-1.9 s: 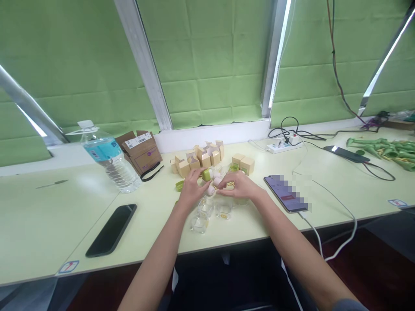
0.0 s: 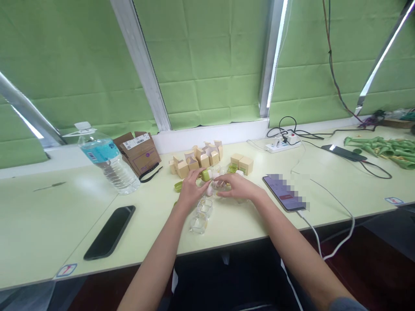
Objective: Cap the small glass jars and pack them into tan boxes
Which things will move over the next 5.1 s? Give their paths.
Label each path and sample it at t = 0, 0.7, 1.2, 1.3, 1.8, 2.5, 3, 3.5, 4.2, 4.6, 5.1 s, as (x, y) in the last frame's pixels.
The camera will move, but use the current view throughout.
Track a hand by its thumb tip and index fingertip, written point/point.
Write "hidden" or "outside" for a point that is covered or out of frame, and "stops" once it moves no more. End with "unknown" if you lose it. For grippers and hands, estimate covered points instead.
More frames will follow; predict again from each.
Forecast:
green jar lid: (206, 175) (209, 177) (210, 177) (210, 177) (210, 178) (212, 180) (212, 179) (214, 179) (214, 181) (215, 184) (218, 188)
small clear glass jar: (220, 186) (219, 179) (219, 178) (218, 178) (218, 179) (218, 179) (220, 179) (219, 182) (217, 186) (217, 190) (218, 195)
left hand: (210, 181)/(207, 169) (213, 184)/(211, 170) (213, 184)/(212, 171) (213, 184)/(212, 171) (213, 185)/(213, 171) (215, 187)/(214, 173) (216, 187)/(212, 173) (218, 188)/(215, 173) (219, 189)/(219, 177) (219, 191)/(218, 178) (222, 197)/(220, 186)
right hand: (218, 194)/(213, 182) (219, 187)/(214, 166) (219, 180)/(214, 167) (219, 180)/(214, 168) (218, 180)/(213, 169) (217, 181)/(212, 172) (217, 180)/(215, 168) (216, 182)/(212, 173) (215, 183)/(215, 177) (218, 176)/(220, 183) (220, 173)/(223, 184)

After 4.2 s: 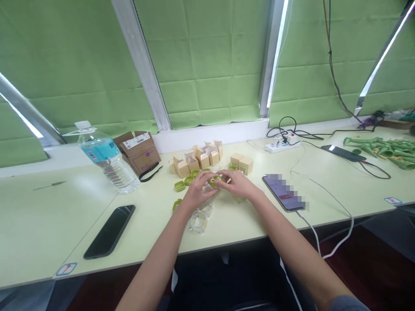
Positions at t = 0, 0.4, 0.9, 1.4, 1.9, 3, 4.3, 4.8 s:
green jar lid: (214, 181) (215, 183) (218, 188) (219, 189) (219, 193) stops
small clear glass jar: (217, 186) (217, 189) (218, 194) (219, 196) stops
green jar lid: (177, 205) (177, 205) (177, 205) (177, 205) (177, 205) (177, 205) (203, 179) (210, 181)
left hand: (219, 189)/(219, 177) (219, 191)/(219, 177) (222, 196)/(221, 185) (222, 198)/(221, 186) (207, 179)/(209, 181) (187, 192)/(188, 188) (209, 184)/(208, 170) (215, 188)/(212, 175)
right hand: (215, 183)/(215, 177) (218, 175)/(220, 183) (220, 173)/(223, 184) (219, 179)/(222, 186) (228, 181)/(224, 179) (228, 184)/(226, 187) (218, 180)/(215, 177) (218, 180)/(215, 176)

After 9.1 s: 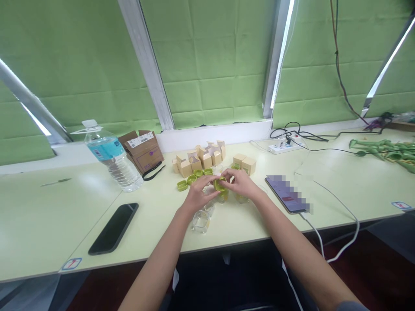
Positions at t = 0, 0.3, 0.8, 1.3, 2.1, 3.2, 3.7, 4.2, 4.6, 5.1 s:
green jar lid: (219, 184) (218, 183) (218, 183) (218, 183) (218, 184) (206, 174) (210, 175) stops
small pale pink insert: hidden hidden hidden hidden hidden (218, 183) (218, 183) (220, 181) (221, 174) (218, 174)
left hand: (221, 191)/(221, 178) (220, 190)/(220, 177) (220, 190)/(220, 177) (220, 190)/(219, 177) (221, 191)/(220, 178) (209, 179)/(205, 168) (212, 182)/(209, 171) stops
right hand: (219, 183)/(220, 181) (220, 183)/(220, 182) (221, 183)/(224, 185) (221, 183)/(224, 185) (221, 181)/(224, 186) (223, 180)/(217, 177) (224, 181)/(217, 179) (223, 184)/(219, 179) (221, 176)/(219, 171) (219, 178)/(217, 170)

